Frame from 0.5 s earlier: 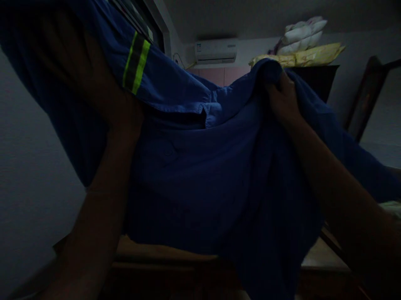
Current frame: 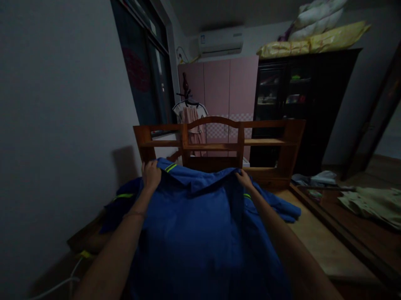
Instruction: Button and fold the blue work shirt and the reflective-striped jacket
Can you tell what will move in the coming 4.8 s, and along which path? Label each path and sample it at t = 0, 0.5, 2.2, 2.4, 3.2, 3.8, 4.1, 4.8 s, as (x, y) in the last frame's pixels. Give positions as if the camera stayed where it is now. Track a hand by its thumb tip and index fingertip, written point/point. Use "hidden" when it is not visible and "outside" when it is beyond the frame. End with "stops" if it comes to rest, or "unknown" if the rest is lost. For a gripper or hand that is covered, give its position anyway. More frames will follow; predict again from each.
blue work shirt: (200, 233) (204, 225) (221, 232) (222, 238) (207, 220) (212, 222) (217, 232) (219, 227)
left hand: (160, 168)/(162, 163) (185, 159)/(179, 163) (178, 292)/(194, 268) (187, 246)/(186, 232) (154, 167)/(154, 166) (195, 174)/(196, 171) (239, 209)/(227, 192) (215, 193)/(218, 194)
right hand: (235, 170)/(235, 171) (224, 182)/(233, 169) (229, 182)/(218, 182) (235, 192)/(223, 193) (218, 182)/(210, 180) (255, 184)/(255, 181) (275, 202)/(283, 206) (280, 184)/(280, 180)

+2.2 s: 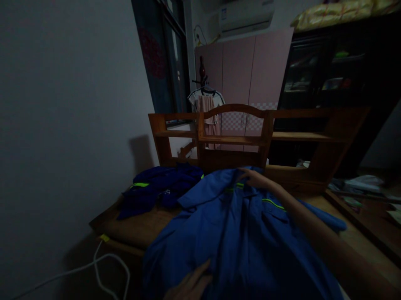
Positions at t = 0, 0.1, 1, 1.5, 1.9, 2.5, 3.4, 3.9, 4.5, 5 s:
blue work shirt: (238, 238) (239, 243) (222, 221) (230, 227) (233, 235) (235, 230) (235, 229) (234, 226) (235, 227) (235, 231)
left hand: outside/(209, 281) (202, 254)/(200, 235) (168, 159)/(168, 157) (212, 169)/(212, 166) (261, 214)/(246, 193) (232, 193)/(235, 193) (228, 195)/(232, 190) (229, 195)/(231, 189) (231, 197)/(231, 193) (232, 198)/(231, 194)
right hand: (250, 182)/(237, 180) (256, 194)/(242, 193) (236, 180)/(228, 177) (282, 187)/(282, 183) (308, 211)/(318, 217) (316, 190)/(315, 185) (244, 192)/(241, 186) (247, 170)/(248, 164) (240, 194)/(239, 190) (236, 197)/(237, 187)

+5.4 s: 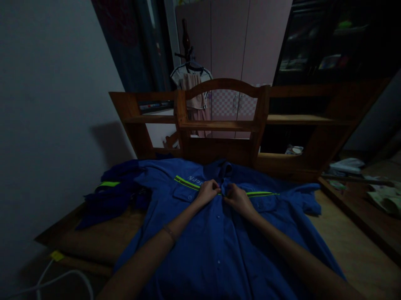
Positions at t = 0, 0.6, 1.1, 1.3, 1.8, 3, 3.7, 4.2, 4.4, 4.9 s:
right hand: (225, 198)/(226, 184) (229, 197)/(228, 196) (226, 193)/(224, 191) (226, 192)/(223, 190) (223, 193)/(222, 187) (226, 199)/(224, 198) (229, 190)/(227, 189) (228, 189)/(225, 189) stops

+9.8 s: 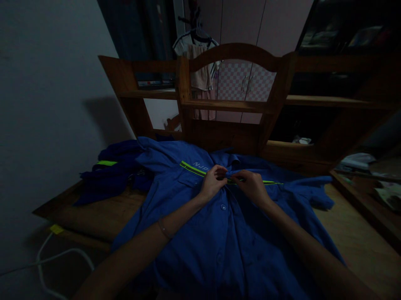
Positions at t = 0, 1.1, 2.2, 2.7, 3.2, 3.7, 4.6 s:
left hand: (227, 180)/(228, 171) (228, 178)/(229, 179) (229, 180)/(230, 179) (229, 177)/(228, 177) (227, 175)/(225, 176) (226, 167)/(224, 167) (228, 188)/(223, 192)
right hand: (234, 178)/(232, 178) (238, 179)/(234, 181) (235, 175)/(234, 176) (236, 175)/(232, 175) (233, 188)/(237, 180) (234, 205)/(226, 200) (236, 195)/(230, 194)

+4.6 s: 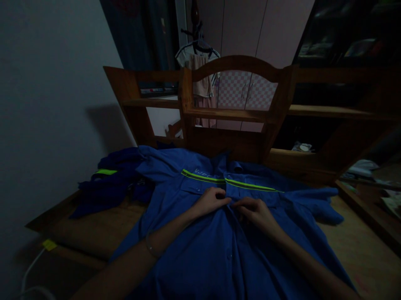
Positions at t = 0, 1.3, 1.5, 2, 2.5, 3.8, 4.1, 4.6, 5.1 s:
blue work shirt: (227, 229) (229, 235) (232, 233) stops
left hand: (231, 200)/(225, 204) (226, 209)/(228, 208) (232, 201)/(234, 200) (235, 200)/(234, 199) (236, 202)/(235, 200) (236, 204)/(232, 197) (235, 205)/(232, 197) stops
right hand: (239, 207)/(233, 206) (235, 206)/(232, 205) (240, 201)/(237, 199) (244, 199)/(240, 198) (240, 201)/(239, 201) (237, 206)/(237, 200) (240, 202)/(237, 200) stops

